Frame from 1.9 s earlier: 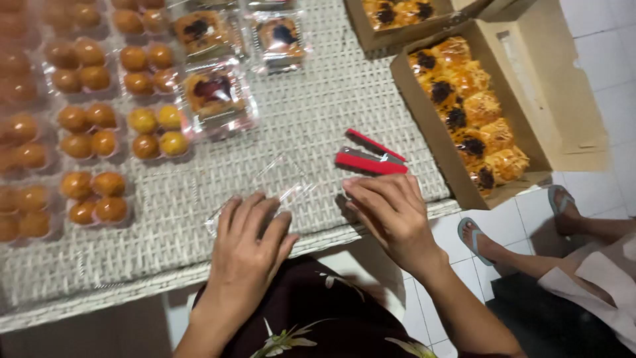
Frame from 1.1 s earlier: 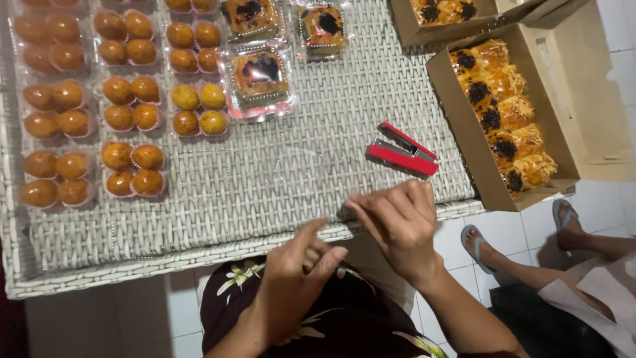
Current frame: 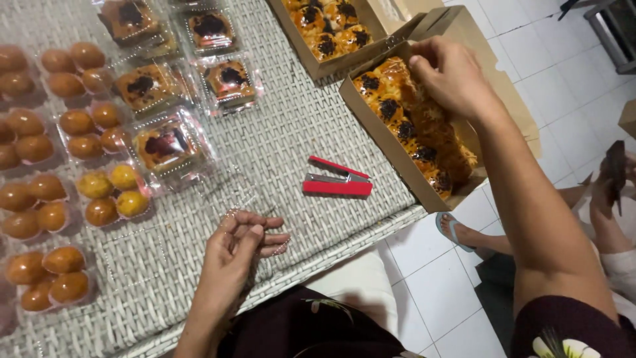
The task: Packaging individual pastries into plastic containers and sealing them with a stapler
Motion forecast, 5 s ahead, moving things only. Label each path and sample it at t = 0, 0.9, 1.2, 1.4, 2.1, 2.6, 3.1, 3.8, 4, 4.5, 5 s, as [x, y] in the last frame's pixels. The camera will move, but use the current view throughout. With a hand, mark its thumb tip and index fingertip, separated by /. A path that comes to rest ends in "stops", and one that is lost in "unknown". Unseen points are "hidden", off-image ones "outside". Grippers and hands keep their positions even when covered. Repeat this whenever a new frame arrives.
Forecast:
right hand: [414, 60]/[413, 53] [393, 48]/[406, 69] [392, 48]/[403, 70] [393, 48]/[403, 68] [394, 47]/[405, 80] [392, 66]/[395, 70] [379, 63]/[372, 66] [380, 76]/[390, 80] [383, 66]/[391, 80] [402, 89]/[390, 75] [401, 86]/[379, 73]

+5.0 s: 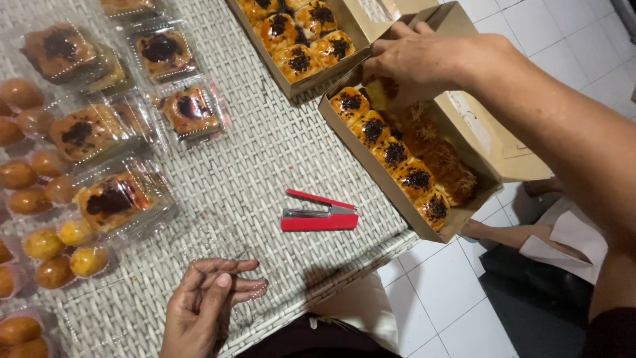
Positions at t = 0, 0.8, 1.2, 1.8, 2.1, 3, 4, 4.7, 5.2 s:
clear plastic clamshell container: [225, 257] [224, 257] [224, 256] [224, 257] [225, 261] [242, 239] [244, 257] [247, 263] [252, 260]
cheese-topped pastry: [382, 89] [385, 90] [388, 88] [391, 79] [406, 55] [269, 270] [258, 295] [232, 221] [230, 222]
left hand: [224, 276]/[232, 269] [225, 280]/[234, 272] [225, 279]/[234, 271] [223, 277]/[229, 262] [215, 267]/[219, 232] [224, 250]/[253, 226] [235, 268]/[259, 256] [236, 270]/[257, 263] [236, 267]/[264, 254]
right hand: [387, 100]/[362, 84] [403, 113]/[369, 74] [397, 114]/[375, 75] [387, 106]/[393, 69] [402, 78]/[397, 52] [292, 287]/[277, 263] [277, 305]/[236, 277] [240, 238]/[204, 207] [258, 264]/[275, 239]

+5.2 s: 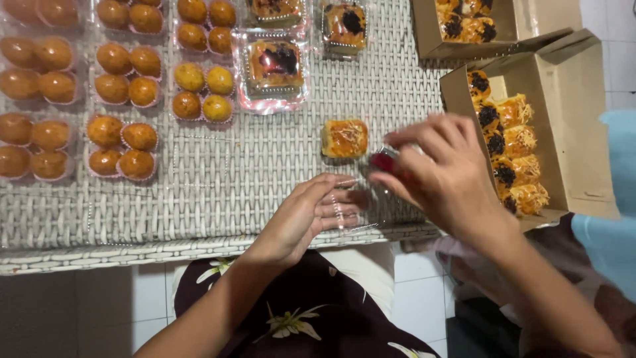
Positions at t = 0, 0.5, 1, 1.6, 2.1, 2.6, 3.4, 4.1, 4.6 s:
clear plastic clamshell container: [348, 181] [366, 188] [365, 176] [355, 186] [352, 185] [352, 152] [351, 147] stops
cheese-topped pastry: [345, 139] [348, 146] [352, 154] [352, 183] [351, 183] [351, 152] [351, 146] stops
left hand: [336, 180]/[357, 181] [354, 190]/[372, 195] [337, 131]/[328, 117] [323, 158]/[327, 172] [334, 196]/[332, 205] [337, 177]/[338, 177] [320, 159]/[322, 158] [319, 155]/[323, 152] [325, 160]/[328, 159]
right hand: [370, 179]/[399, 162] [430, 216]/[425, 182] [401, 231]/[419, 176] [364, 218]/[366, 182] [358, 214]/[355, 187] [365, 180]/[363, 151] [351, 171]/[351, 144] [355, 172]/[351, 145] [360, 177]/[356, 144]

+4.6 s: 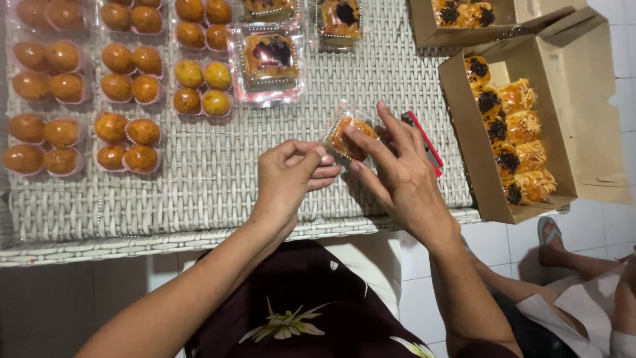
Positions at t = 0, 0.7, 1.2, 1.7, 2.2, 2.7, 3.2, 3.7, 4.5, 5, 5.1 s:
red stapler: [420, 147] [420, 147] [420, 147] [420, 147] [413, 143] [427, 181] [386, 195] [433, 182] [443, 151] stops
clear plastic clamshell container: [351, 135] [346, 133] [349, 132] [351, 133] [346, 125] [360, 126] [364, 128] stops
cheese-topped pastry: [352, 136] [347, 133] [350, 133] [352, 133] [346, 125] [360, 126] [365, 128] stops
left hand: [322, 151]/[326, 150] [337, 156]/[338, 168] [338, 156]/[341, 163] [338, 158]/[341, 160] [340, 153]/[341, 162] [354, 156]/[355, 161] [357, 157]/[357, 161] stops
right hand: [356, 165]/[350, 131] [344, 165]/[338, 133] [383, 157]/[379, 127] [361, 175]/[366, 173] [388, 150]/[425, 118] [442, 159]/[408, 162] [394, 178]/[366, 187] [405, 171]/[396, 166] [383, 155]/[394, 150] stops

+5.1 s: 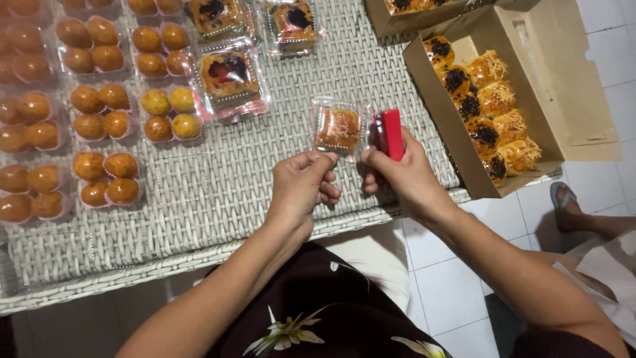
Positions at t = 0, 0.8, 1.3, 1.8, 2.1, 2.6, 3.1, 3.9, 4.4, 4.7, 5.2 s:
red stapler: [390, 139] [354, 191] [352, 191] [349, 198] [357, 200] [386, 201] [375, 189] [352, 185] [355, 192] [358, 191] [374, 205]
clear plastic clamshell container: [338, 128] [340, 129] [335, 130] [331, 132] [336, 134] [324, 126] [323, 121] [322, 124] [320, 125] [323, 126] [327, 124]
cheese-topped pastry: [338, 128] [341, 129] [336, 130] [331, 132] [337, 134] [324, 125] [323, 120] [322, 124] [320, 124] [323, 126] [329, 124]
left hand: [335, 159]/[334, 162] [337, 158]/[335, 165] [336, 158]/[335, 169] [351, 156]/[350, 175] [349, 156]/[345, 194] [330, 163]/[328, 169] [329, 151]/[326, 160] [330, 156]/[325, 165] [346, 144]/[344, 168] [348, 145]/[345, 173] [324, 135]/[324, 109]
right hand: [359, 153]/[372, 143] [363, 173]/[341, 180] [356, 168]/[340, 177] [352, 171]/[339, 179] [357, 180]/[339, 191] [387, 177]/[365, 191] [370, 166]/[354, 183] [346, 158]/[337, 175] [347, 163]/[338, 173] [348, 164]/[339, 175] [380, 175]/[348, 187]

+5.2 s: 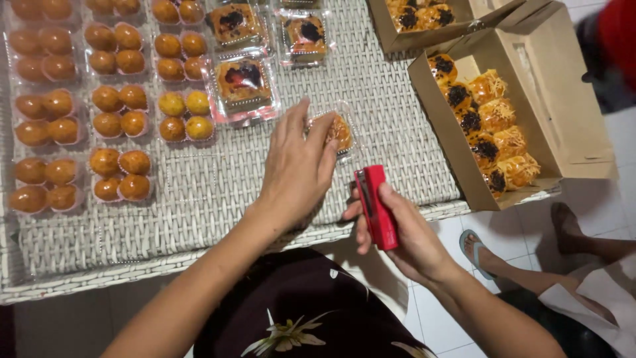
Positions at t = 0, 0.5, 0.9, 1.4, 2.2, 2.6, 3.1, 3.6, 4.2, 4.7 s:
red stapler: [376, 207] [404, 180] [399, 204] [372, 204] [370, 199] [370, 197] [374, 202] [381, 188] [401, 139] [408, 128]
clear plastic clamshell container: [332, 132] [357, 144] [364, 137] [366, 135] [364, 138] [364, 137] [361, 138] [359, 139] [352, 127] [361, 113]
cheese-topped pastry: [334, 132] [358, 144] [364, 137] [366, 135] [365, 138] [365, 137] [362, 137] [359, 138] [353, 127] [362, 113]
left hand: [329, 143]/[330, 118] [332, 146]/[326, 149] [349, 156]/[348, 161] [351, 158]/[351, 161] [358, 162]/[354, 168] [358, 162]/[356, 169] [381, 160]/[377, 178] [350, 148]/[353, 175] [365, 143]/[330, 148] [360, 129]/[344, 133]
right hand: [382, 183]/[350, 194] [417, 162]/[383, 164] [411, 181]/[374, 187] [380, 183]/[348, 192] [377, 178]/[352, 182] [375, 177]/[352, 183] [378, 177]/[357, 183] [377, 196]/[376, 188] [394, 149]/[416, 116] [387, 153]/[385, 127]

